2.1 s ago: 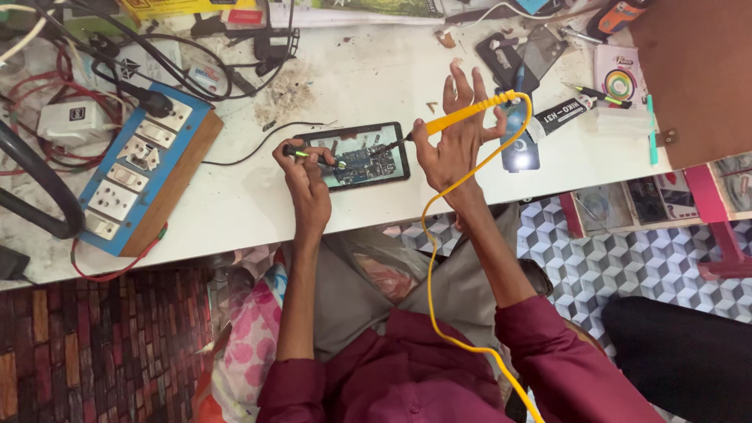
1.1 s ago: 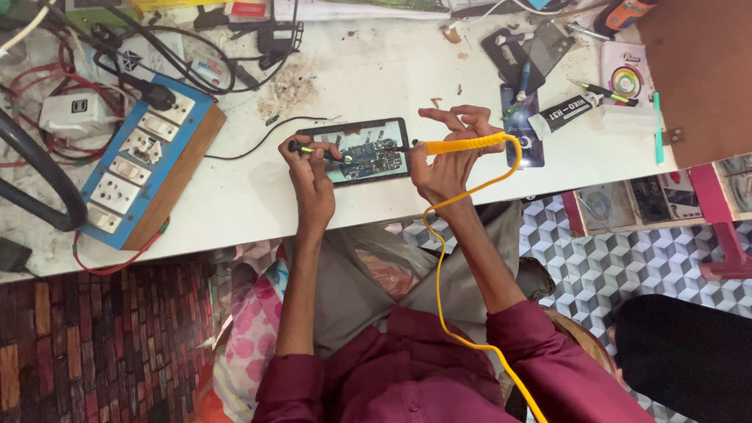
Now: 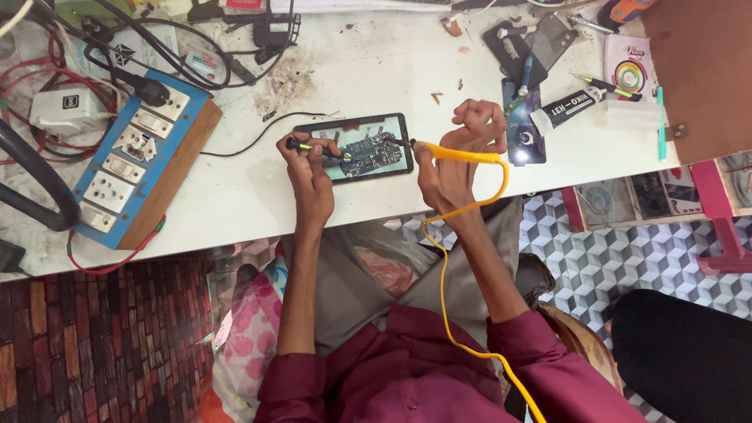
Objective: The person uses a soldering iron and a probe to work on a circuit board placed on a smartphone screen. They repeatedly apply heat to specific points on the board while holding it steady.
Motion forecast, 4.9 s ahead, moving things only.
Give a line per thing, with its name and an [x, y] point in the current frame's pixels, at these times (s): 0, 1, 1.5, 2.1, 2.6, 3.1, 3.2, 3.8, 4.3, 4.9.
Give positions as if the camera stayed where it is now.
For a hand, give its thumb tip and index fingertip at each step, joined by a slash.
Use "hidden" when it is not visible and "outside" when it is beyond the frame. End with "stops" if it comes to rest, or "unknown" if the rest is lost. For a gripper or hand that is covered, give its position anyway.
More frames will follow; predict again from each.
yellow soldering iron: [450, 154] [485, 152] [483, 157] [516, 175] [486, 163] [477, 234] [484, 228] [493, 222] [503, 189] [498, 162]
left hand: [314, 142]/[309, 137] [310, 139]/[304, 130] [308, 138]/[301, 123] [304, 138]/[298, 126] [305, 140]/[298, 127] [306, 139]/[300, 129] [307, 140]/[301, 130] [312, 141]/[307, 133] stops
right hand: [422, 152]/[459, 115] [500, 133]/[489, 155] [487, 139]/[483, 159] [542, 174]/[512, 166] [489, 157]/[478, 153] [483, 224]/[501, 191] [493, 225]/[519, 200] [508, 211]/[553, 213] [468, 194]/[500, 209] [525, 172]/[511, 166]

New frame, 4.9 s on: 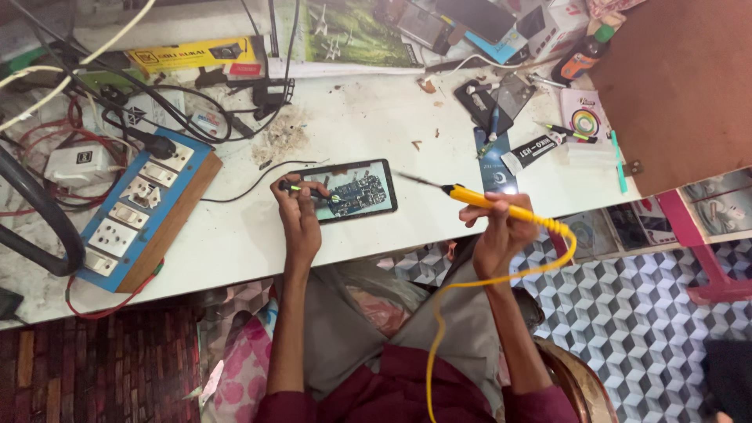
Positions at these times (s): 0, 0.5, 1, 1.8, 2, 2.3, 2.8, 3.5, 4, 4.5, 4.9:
yellow soldering iron: [475, 199] [469, 184] [504, 230] [463, 214] [457, 191] [434, 171] [406, 155] [377, 171] [371, 170] [339, 171] [310, 182]
black and green probe screwdriver: [305, 190] [303, 188] [304, 189] [314, 191] [314, 198] [309, 201] [314, 207] [331, 228] stops
left hand: [304, 186]/[300, 178] [303, 184]/[298, 176] [304, 184]/[299, 179] [313, 187]/[310, 182] [314, 195]/[310, 189] [308, 195]/[306, 191] [306, 213]/[319, 206] [382, 151]/[394, 150] [368, 153]/[376, 155] [313, 152]/[310, 144] [275, 166]/[278, 173]
right hand: [499, 207]/[487, 202] [513, 175]/[489, 168] [488, 275]/[486, 230] [500, 214]/[494, 196] [500, 175]/[478, 165] [456, 144]/[436, 152] [399, 142]/[393, 151] [371, 165]/[365, 141] [432, 212]/[466, 196] outside [591, 272]/[602, 274]

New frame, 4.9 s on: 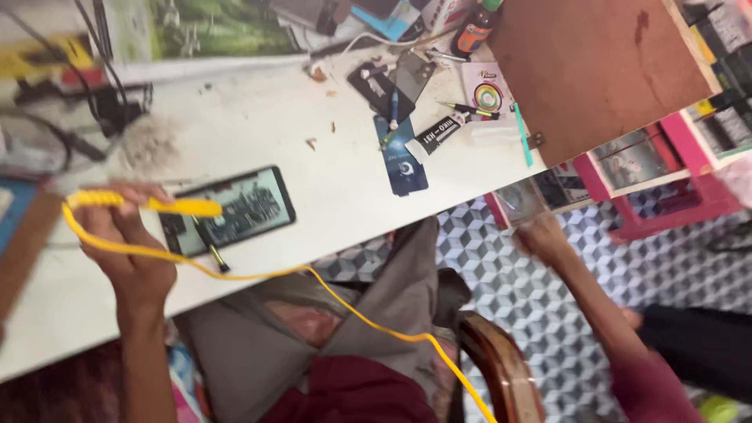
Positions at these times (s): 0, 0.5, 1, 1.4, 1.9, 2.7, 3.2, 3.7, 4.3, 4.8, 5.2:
yellow soldering iron: [186, 207] [205, 195] [209, 200] [219, 192] [217, 191] [220, 195] [214, 192] [207, 191] [264, 188] [336, 178] [361, 204]
left hand: [127, 198]/[142, 201] [155, 186]/[177, 185] [164, 191]/[185, 191] [190, 181]/[205, 178] [189, 179]/[209, 177] [200, 186]/[215, 183] [181, 174]/[201, 175] [172, 175]/[193, 175] [264, 175]/[271, 166] [202, 259]/[229, 219] [231, 258]/[245, 240]
right hand: [515, 239]/[525, 239] [512, 335]/[512, 329] [540, 258]/[544, 268] [473, 157]/[491, 164] [489, 172]/[511, 187] [473, 342]/[474, 314] [469, 344]/[473, 311] [466, 348]/[477, 310] [347, 219]/[354, 173] [322, 158]/[332, 171] [363, 186]/[369, 203]

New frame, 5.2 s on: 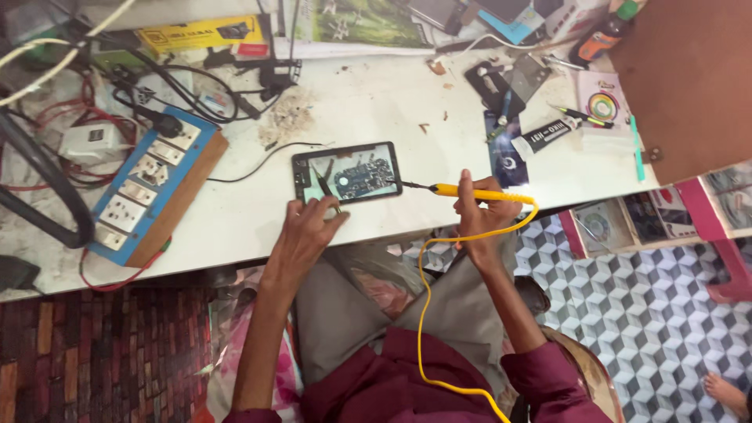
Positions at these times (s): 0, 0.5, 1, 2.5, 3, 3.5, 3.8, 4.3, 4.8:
yellow soldering iron: [458, 192] [455, 200] [459, 202] [469, 177] [458, 178] stops
black and green probe screwdriver: [330, 204] [305, 176] [319, 172] [305, 178] [314, 172] [304, 171] [305, 168] [306, 173] [307, 175]
left hand: [330, 222]/[345, 209] [294, 169]/[291, 159] [312, 170]/[300, 150] [294, 172]/[292, 160] [307, 169]/[301, 149] [294, 167]/[288, 150] stops
right hand: [464, 175]/[465, 193] [456, 183]/[454, 202] [473, 189]/[463, 202] [474, 166]/[461, 175] [456, 165]/[449, 178] [454, 167]/[449, 181] stops

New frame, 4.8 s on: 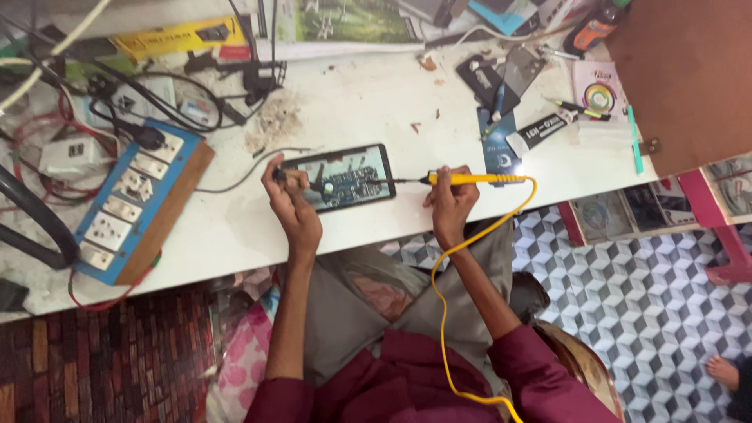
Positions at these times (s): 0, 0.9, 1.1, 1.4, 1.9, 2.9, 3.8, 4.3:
yellow soldering iron: [449, 179] [453, 166] [449, 178] [467, 177] [467, 186] [462, 183] [465, 185] [454, 167]
left hand: [289, 176]/[283, 155] [301, 181]/[274, 153] stops
right hand: [444, 167]/[441, 182] [450, 152]/[445, 166] [447, 167]/[442, 178] [467, 167]/[459, 177] [468, 175]/[461, 186] [464, 173]/[457, 184] [466, 173]/[458, 185] [442, 154]/[444, 172]

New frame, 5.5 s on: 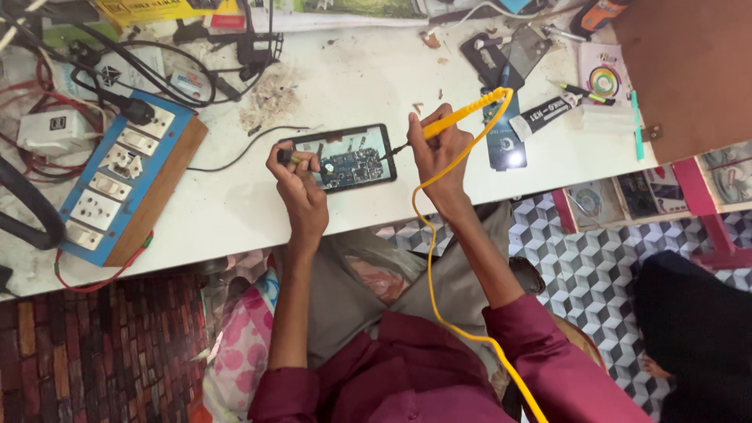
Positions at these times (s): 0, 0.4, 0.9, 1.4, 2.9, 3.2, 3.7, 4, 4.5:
yellow soldering iron: [439, 125] [446, 141] [476, 155] [465, 165] [461, 164] [439, 152] [475, 159] [469, 164] [470, 164]
right hand: [410, 116]/[424, 128] [427, 118]/[441, 151] [482, 134]/[470, 154] [469, 145]/[464, 164] [453, 146]/[456, 164] [406, 141]/[425, 156] [476, 139]/[470, 158] [471, 145]/[467, 162] [473, 145]/[468, 164]

